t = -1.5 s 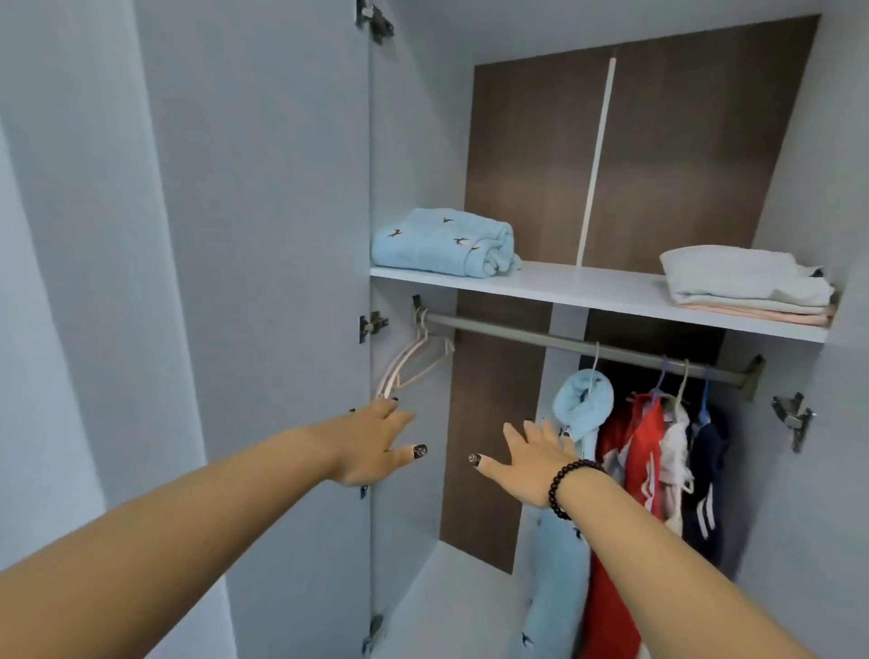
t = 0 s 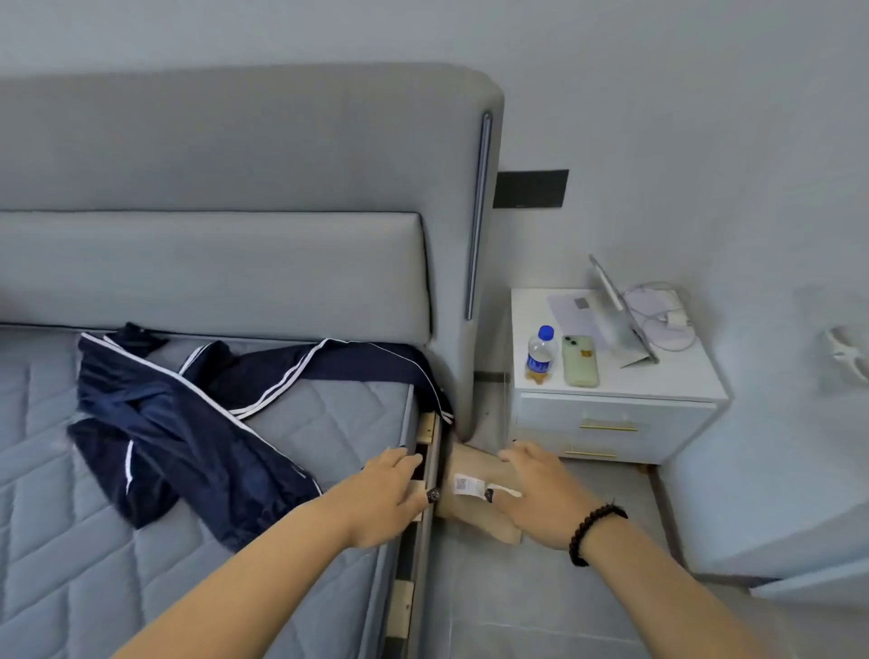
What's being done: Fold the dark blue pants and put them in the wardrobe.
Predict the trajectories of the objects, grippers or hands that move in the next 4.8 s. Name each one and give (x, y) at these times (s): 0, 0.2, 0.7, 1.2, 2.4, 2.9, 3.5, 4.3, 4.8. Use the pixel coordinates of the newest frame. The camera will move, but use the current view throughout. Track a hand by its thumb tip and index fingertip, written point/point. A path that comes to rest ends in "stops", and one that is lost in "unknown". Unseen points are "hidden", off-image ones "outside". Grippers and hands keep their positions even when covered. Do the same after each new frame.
dark blue pants with white stripes: (190, 438) (190, 438) (190, 438) (188, 436) outside outside hidden hidden hidden
left hand: (429, 489)/(420, 447) (396, 537)/(385, 498) (321, 580)/(304, 522) (228, 532)/(239, 503) outside unknown
right hand: (487, 485)/(493, 450) (444, 515)/(448, 483) (364, 602)/(380, 564) (301, 629)/(326, 593) outside unknown

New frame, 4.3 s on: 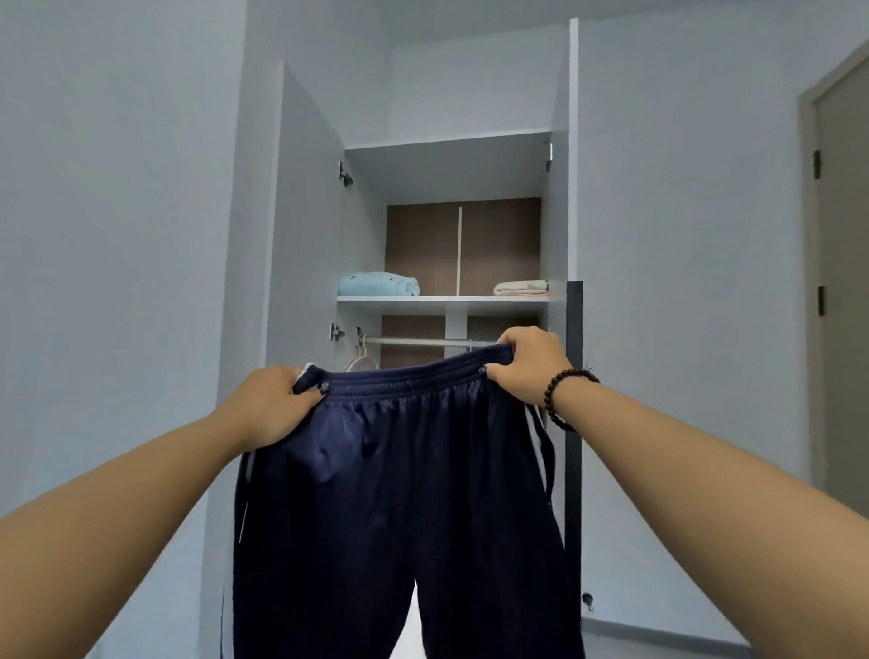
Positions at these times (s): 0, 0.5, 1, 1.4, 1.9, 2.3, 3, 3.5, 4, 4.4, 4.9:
dark blue pants with white stripes: (405, 516) (407, 561) (350, 548) (327, 528) (313, 540) (247, 540) (15, 629) outside outside outside outside
left hand: (319, 384)/(308, 410) (380, 401)/(389, 424) (329, 412)/(348, 428) (251, 389)/(263, 400) (260, 381)/(279, 390) (227, 390)/(256, 390) (19, 392)/(7, 340) outside outside outside outside
right hand: (483, 366)/(495, 364) (441, 401)/(440, 397) (369, 429)/(364, 427) (373, 413)/(385, 411) (428, 412)/(414, 414) (283, 378)/(264, 389) (40, 425)/(79, 369) outside outside/(20, 456) (524, 657)/(550, 644) outside

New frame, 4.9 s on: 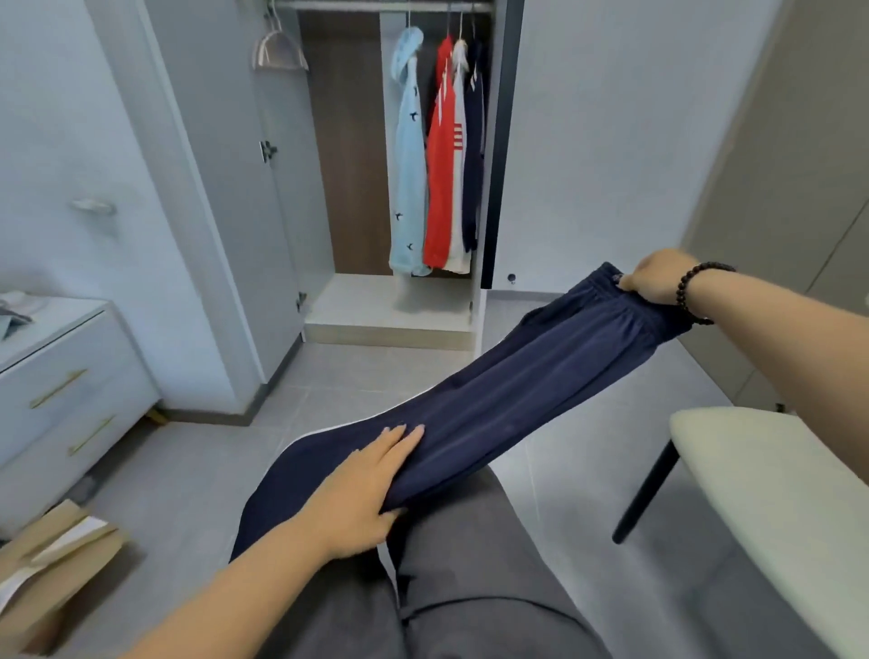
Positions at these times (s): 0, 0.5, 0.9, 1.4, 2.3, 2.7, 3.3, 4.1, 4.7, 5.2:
dark blue pants with white stripes: (468, 414) (511, 442) (529, 475) (406, 477) (301, 479) (302, 476) (248, 417) (333, 302) (371, 273) (306, 251)
left hand: (405, 509)/(421, 424) (412, 476)/(458, 428) (497, 472)/(482, 434) (177, 505)/(189, 499) (214, 528)/(226, 557) (214, 491)/(242, 509) (164, 334)/(168, 338) (315, 194)/(319, 206) (319, 125)/(357, 128) (299, 161)/(254, 116)
right hand: (618, 282)/(643, 303) (664, 245)/(702, 268) (586, 225)/(622, 225) (313, 247)/(342, 242) (165, 419)/(181, 395) (186, 399)/(194, 406) (227, 301)/(247, 313) (343, 176)/(344, 167) (317, 111)/(327, 155) (268, 136)/(280, 145)

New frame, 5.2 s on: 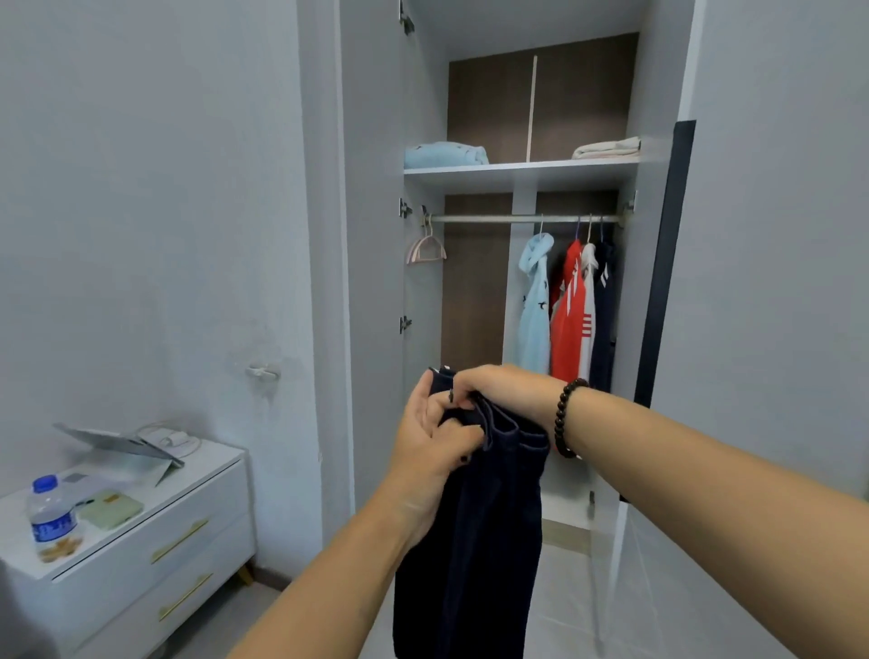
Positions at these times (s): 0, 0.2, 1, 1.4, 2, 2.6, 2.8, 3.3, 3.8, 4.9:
dark blue pants with white stripes: (478, 537) (458, 550) (293, 531) outside outside outside outside outside outside outside
left hand: (487, 439)/(438, 370) (498, 461)/(413, 380) (258, 478)/(259, 399) outside outside outside outside outside outside outside
right hand: (456, 405)/(465, 413) (442, 429)/(442, 429) (378, 319)/(378, 326) (573, 564)/(566, 555) outside outside outside outside outside outside

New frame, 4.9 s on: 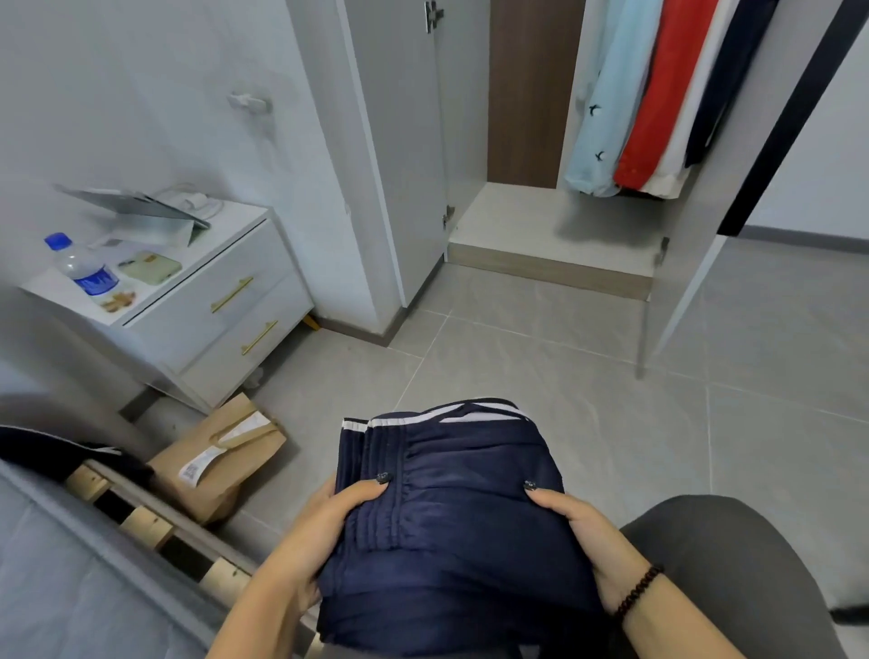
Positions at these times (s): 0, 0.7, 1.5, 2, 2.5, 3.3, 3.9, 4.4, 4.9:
dark blue pants with white stripes: (455, 530) (523, 202) outside outside outside outside outside outside outside
left hand: (387, 487)/(394, 474) (467, 235)/(468, 225) outside outside outside outside outside outside outside
right hand: (517, 498)/(500, 493) (584, 257)/(573, 262) outside outside outside outside outside outside outside

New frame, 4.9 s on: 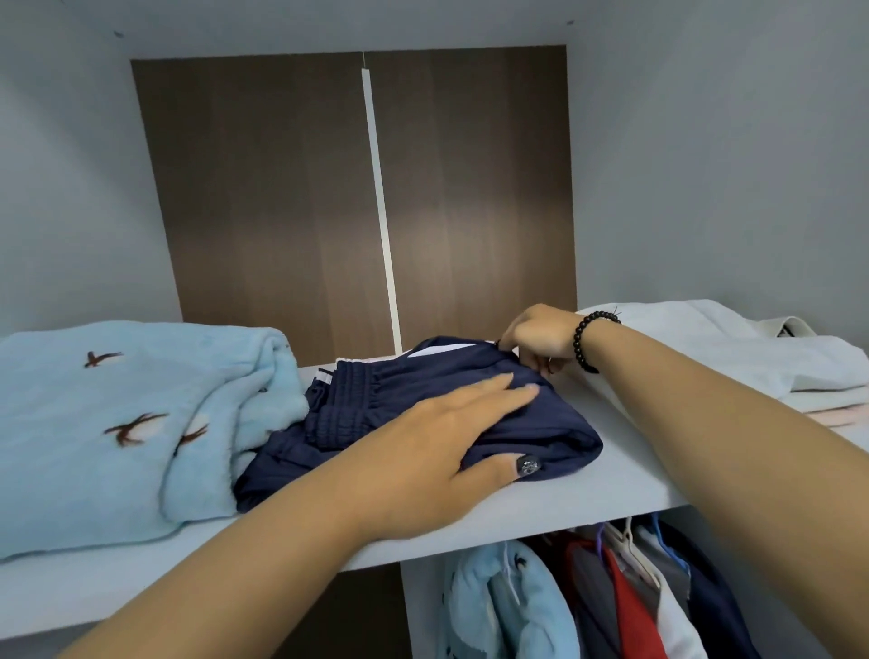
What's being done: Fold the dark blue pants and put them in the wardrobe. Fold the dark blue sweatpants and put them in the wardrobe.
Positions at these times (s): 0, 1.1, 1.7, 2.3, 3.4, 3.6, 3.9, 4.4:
dark blue pants with white stripes: (421, 387) (424, 394) (465, 395) (639, 507) hidden hidden hidden hidden
left hand: (520, 452)/(544, 386) (476, 457)/(435, 399) (519, 447)/(464, 392) outside unknown
right hand: (508, 349)/(509, 361) (496, 429)/(478, 410) (563, 405)/(530, 398) outside unknown

